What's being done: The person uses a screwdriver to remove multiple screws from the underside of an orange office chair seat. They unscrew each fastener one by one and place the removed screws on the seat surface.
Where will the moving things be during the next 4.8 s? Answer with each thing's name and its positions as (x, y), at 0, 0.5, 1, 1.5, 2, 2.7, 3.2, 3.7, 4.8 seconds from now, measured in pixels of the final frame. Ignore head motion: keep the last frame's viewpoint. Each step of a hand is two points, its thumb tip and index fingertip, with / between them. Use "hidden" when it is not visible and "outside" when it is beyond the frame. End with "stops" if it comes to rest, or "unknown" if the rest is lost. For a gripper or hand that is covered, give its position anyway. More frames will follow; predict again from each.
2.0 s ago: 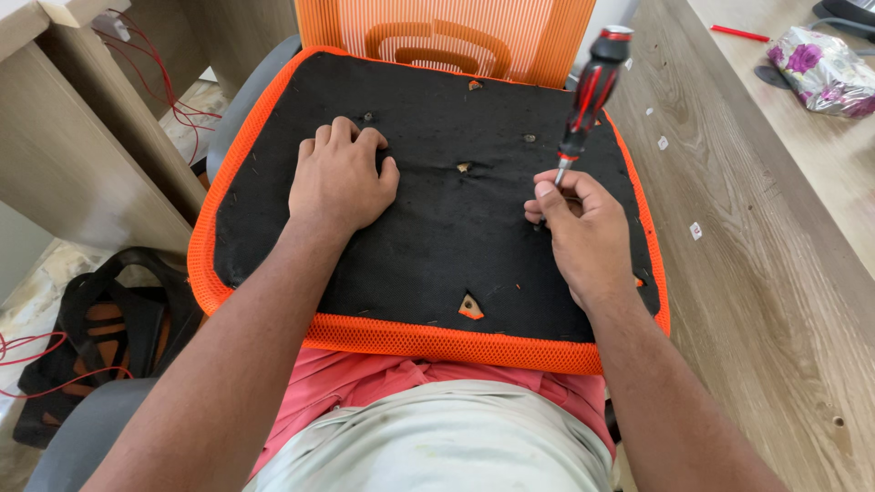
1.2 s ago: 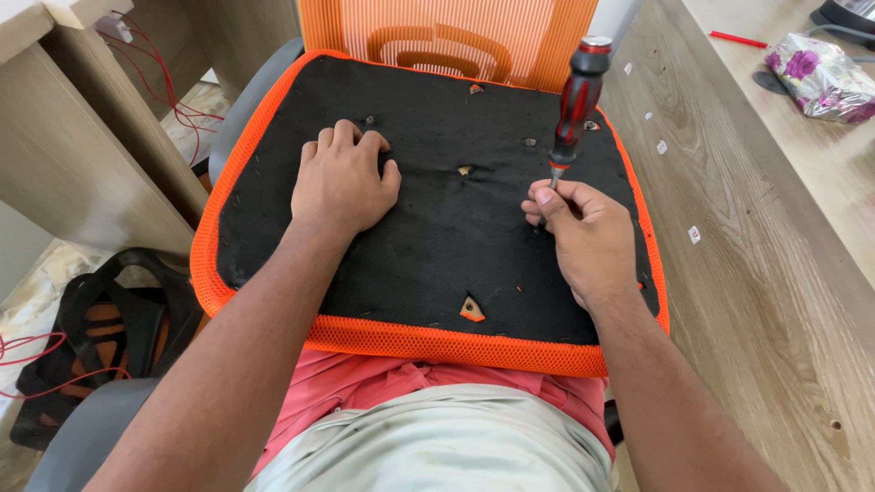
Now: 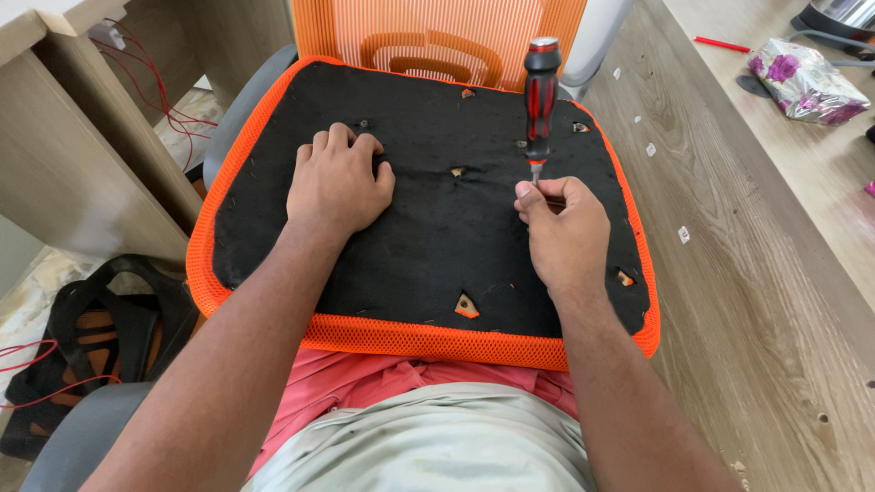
red and black screwdriver: (539, 120) (560, 117) (576, 118) (579, 121) (585, 123) (539, 127) (560, 123) (573, 123) (541, 120)
right hand: (525, 186)/(529, 192) (536, 183)/(524, 188) (542, 190)/(528, 190) (543, 191)/(528, 191) (548, 190)/(530, 196) (535, 196)/(523, 198) (532, 192)/(526, 195) (540, 189)/(524, 194) (530, 198)/(532, 194)

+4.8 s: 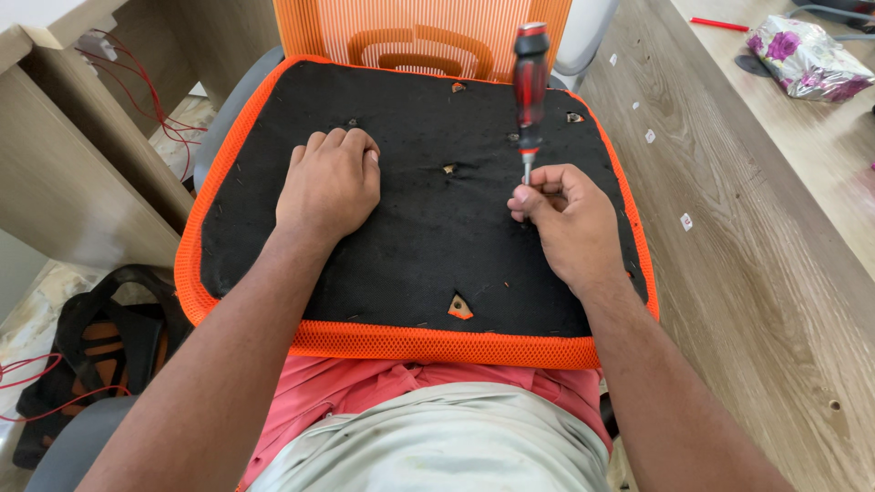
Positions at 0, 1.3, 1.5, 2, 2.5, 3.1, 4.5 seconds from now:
red and black screwdriver: (530, 109) (440, 174) (439, 182) (423, 152) stops
left hand: (370, 152)/(368, 157) (375, 170)/(382, 145) (390, 179)/(382, 152) (399, 169)/(358, 166) (396, 169)/(358, 164) (394, 165)/(355, 159) (395, 172)/(359, 166)
right hand: (523, 191)/(525, 187) (539, 184)/(533, 178) (539, 180)/(536, 177) (517, 190)/(507, 199) (524, 164)/(518, 197) (504, 203)/(510, 213) (517, 180)/(517, 199)

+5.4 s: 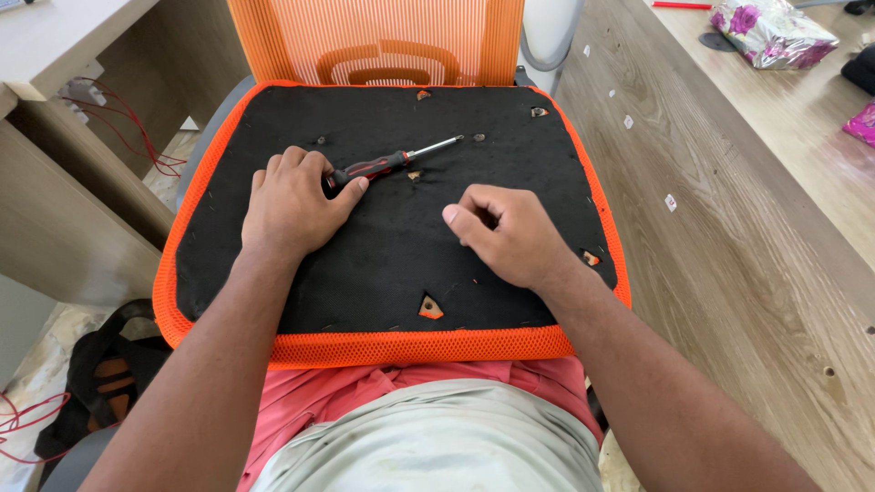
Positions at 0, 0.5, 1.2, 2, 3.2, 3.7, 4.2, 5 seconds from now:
red and black screwdriver: (391, 161) (390, 163) (392, 162) (390, 162) (380, 157) (365, 143) (427, 129) (497, 122)
left hand: (363, 185)/(329, 181) (362, 185)/(328, 181) (362, 184)/(328, 180) (362, 184)/(328, 179) (343, 162)/(315, 170) (318, 137)/(303, 134) (425, 161)/(409, 135) (477, 234)/(470, 222)
right hand: (449, 213)/(467, 231) (479, 180)/(489, 207) (466, 204)/(481, 221) (464, 203)/(475, 227) (467, 198)/(475, 221) (448, 202)/(468, 150) (457, 179)/(452, 168) (478, 182)/(475, 180)

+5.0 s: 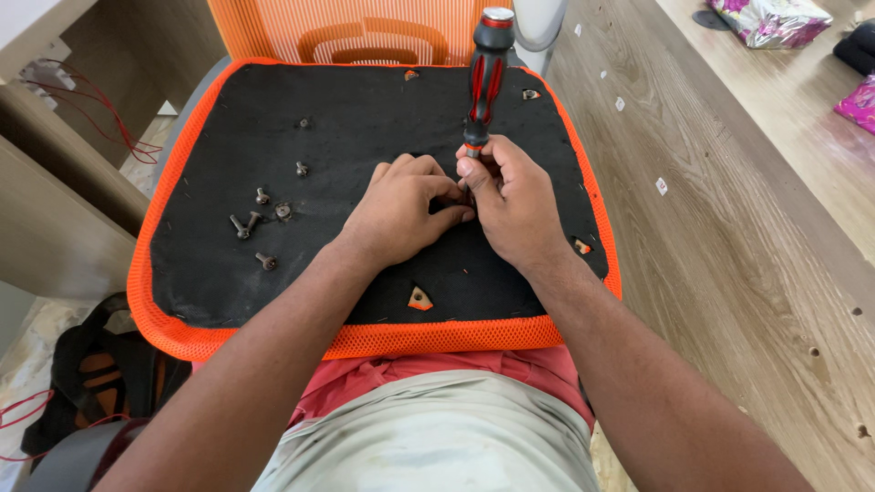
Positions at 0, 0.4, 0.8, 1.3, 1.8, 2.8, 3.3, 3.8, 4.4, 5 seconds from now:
red and black screwdriver: (483, 98) (479, 96) (478, 94) (511, 91) (502, 92) (489, 92) (500, 91) (493, 93) (483, 95) (509, 103)
left hand: (464, 218)/(457, 205) (462, 218)/(448, 209) (462, 218)/(449, 207) (469, 238)/(467, 229) (479, 214)/(476, 199) (483, 206)/(476, 196) (480, 216)/(470, 200) (438, 188)/(424, 180) stops
right hand: (464, 163)/(460, 161) (458, 167)/(456, 162) (459, 170)/(459, 156) (481, 152)/(486, 145) (484, 156)/(483, 149) (479, 159)/(475, 151) (478, 165)/(486, 164) (484, 159)/(475, 165) (468, 166)/(480, 167) (481, 162)/(479, 167)

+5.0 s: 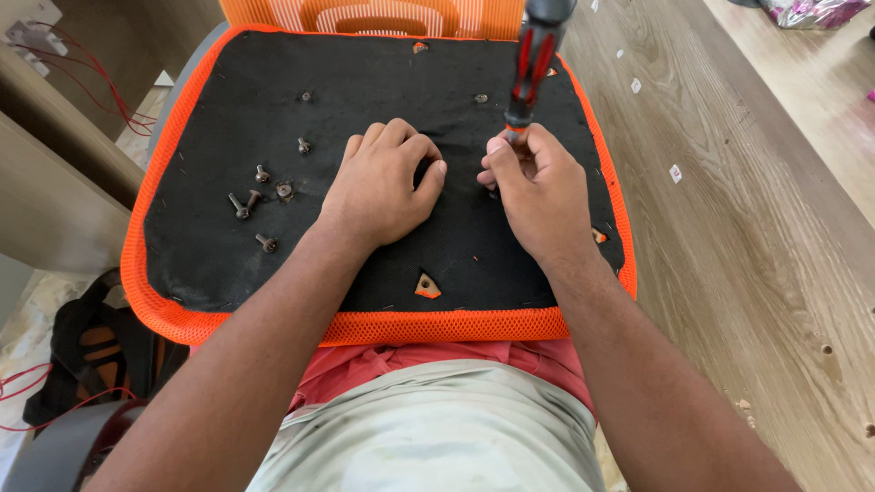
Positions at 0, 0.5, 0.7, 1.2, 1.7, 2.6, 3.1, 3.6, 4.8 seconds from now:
red and black screwdriver: (529, 79) (566, 102) (564, 101) (564, 91) (555, 106) (498, 70) (494, 69) (508, 68) (325, 79)
left hand: (441, 168)/(432, 162) (440, 170)/(433, 162) (439, 171)/(433, 163) (438, 170)/(434, 163) (439, 172)/(433, 164) (434, 176)/(433, 166) (426, 195)/(427, 176) (305, 209)/(292, 173) (274, 209)/(275, 189)
right hand: (496, 142)/(493, 149) (496, 147)/(495, 137) (494, 145)/(497, 139) (495, 144)/(501, 138) (483, 173)/(501, 124) (484, 170)/(492, 159) (486, 171)/(492, 162) (485, 171)/(481, 156) (314, 158)/(303, 166)

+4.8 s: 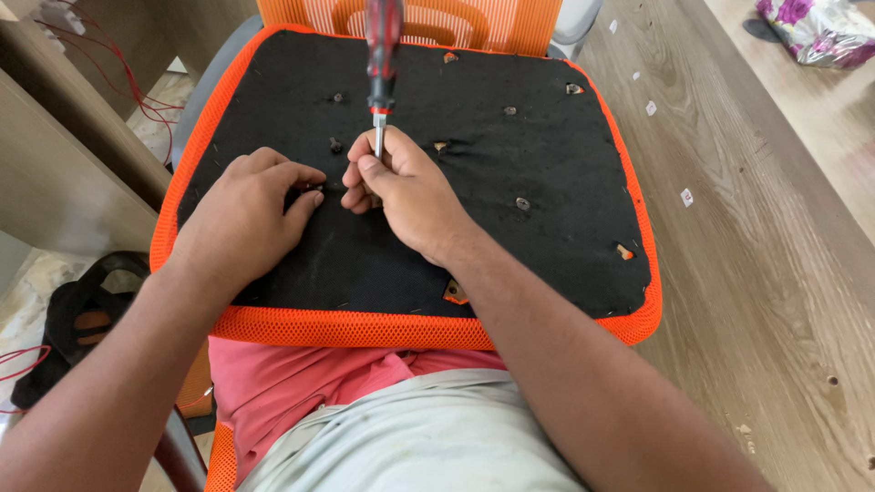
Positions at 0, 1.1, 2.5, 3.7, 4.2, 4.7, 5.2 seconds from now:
red and black screwdriver: (381, 79) (327, 67) (275, 71) (272, 81) (282, 76) (301, 65) (263, 84)
left hand: (317, 199)/(319, 180) (317, 197)/(301, 180) (315, 197)/(291, 184) stops
right hand: (362, 153)/(350, 159) (314, 128)/(299, 135) (291, 159)/(291, 132) (300, 154)/(287, 146) (297, 158)/(297, 143) (306, 150)/(300, 134) (287, 159)/(293, 151)

